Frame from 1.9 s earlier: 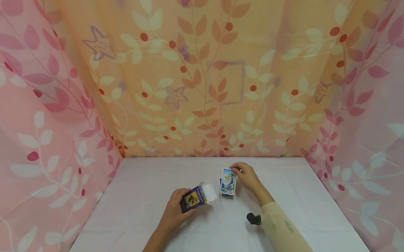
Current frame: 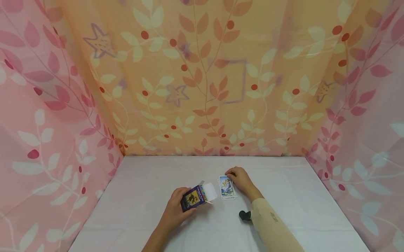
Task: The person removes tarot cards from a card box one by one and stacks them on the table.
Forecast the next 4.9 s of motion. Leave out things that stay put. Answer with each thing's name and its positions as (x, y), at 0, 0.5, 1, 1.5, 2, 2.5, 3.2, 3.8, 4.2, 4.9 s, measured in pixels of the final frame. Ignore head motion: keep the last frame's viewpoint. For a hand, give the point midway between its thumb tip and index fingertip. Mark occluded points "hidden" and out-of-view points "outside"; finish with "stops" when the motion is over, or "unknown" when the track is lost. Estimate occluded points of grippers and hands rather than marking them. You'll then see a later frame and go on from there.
right hand: (226, 176) (226, 176) (226, 176) (226, 175) (227, 177) (225, 180) (222, 183) (217, 187) (213, 190) (207, 196)

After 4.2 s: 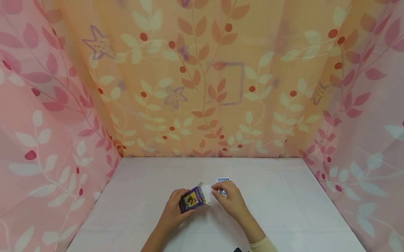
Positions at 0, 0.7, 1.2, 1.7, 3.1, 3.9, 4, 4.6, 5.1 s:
tarot card with red figure on green grass: hidden hidden hidden hidden (205, 193) (208, 191) (209, 191) (211, 190) (214, 189)
right hand: (212, 191) (205, 197) (204, 199) (205, 200) (209, 195) (215, 190) (216, 190) (220, 187) (225, 184)

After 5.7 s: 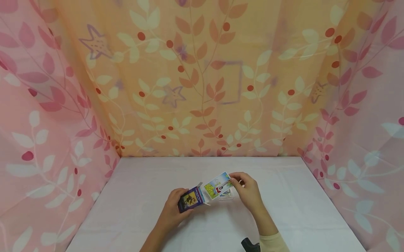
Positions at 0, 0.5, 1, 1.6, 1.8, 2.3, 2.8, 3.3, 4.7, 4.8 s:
tarot card with red figure on green grass: (218, 185) (225, 182) (226, 178) (226, 180) (225, 180) (224, 182) (224, 184) (223, 185) stops
right hand: (229, 179) (236, 174) (235, 169) (231, 168) (229, 168) (226, 170) (225, 173) (223, 174) stops

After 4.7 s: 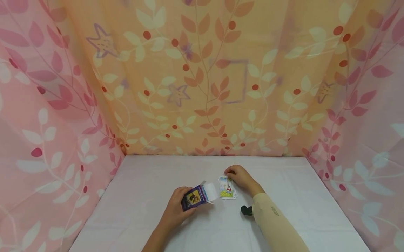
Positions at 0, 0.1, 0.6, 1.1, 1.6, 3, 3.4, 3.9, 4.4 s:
right hand: (225, 175) (225, 175) (227, 174) (227, 179) (226, 183) (212, 194) (209, 196) stops

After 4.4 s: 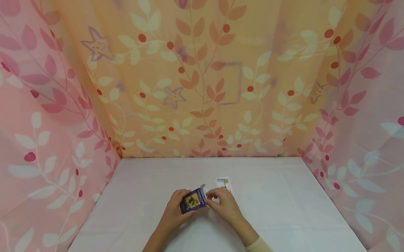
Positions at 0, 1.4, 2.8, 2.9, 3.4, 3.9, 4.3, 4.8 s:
white card with printed text: hidden (208, 194) (211, 190) (212, 190) (213, 189) (216, 189) (218, 188) (223, 183)
right hand: (205, 200) (210, 195) (220, 186) (221, 186) (224, 183) (227, 181) (228, 179) (230, 173)

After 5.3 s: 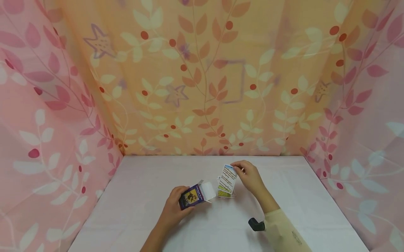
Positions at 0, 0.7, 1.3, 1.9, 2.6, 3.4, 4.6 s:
white card with printed text: (227, 179) (225, 181) (225, 183) (226, 184) stops
right hand: (233, 167) (227, 167) (227, 171) (227, 173) (226, 175) stops

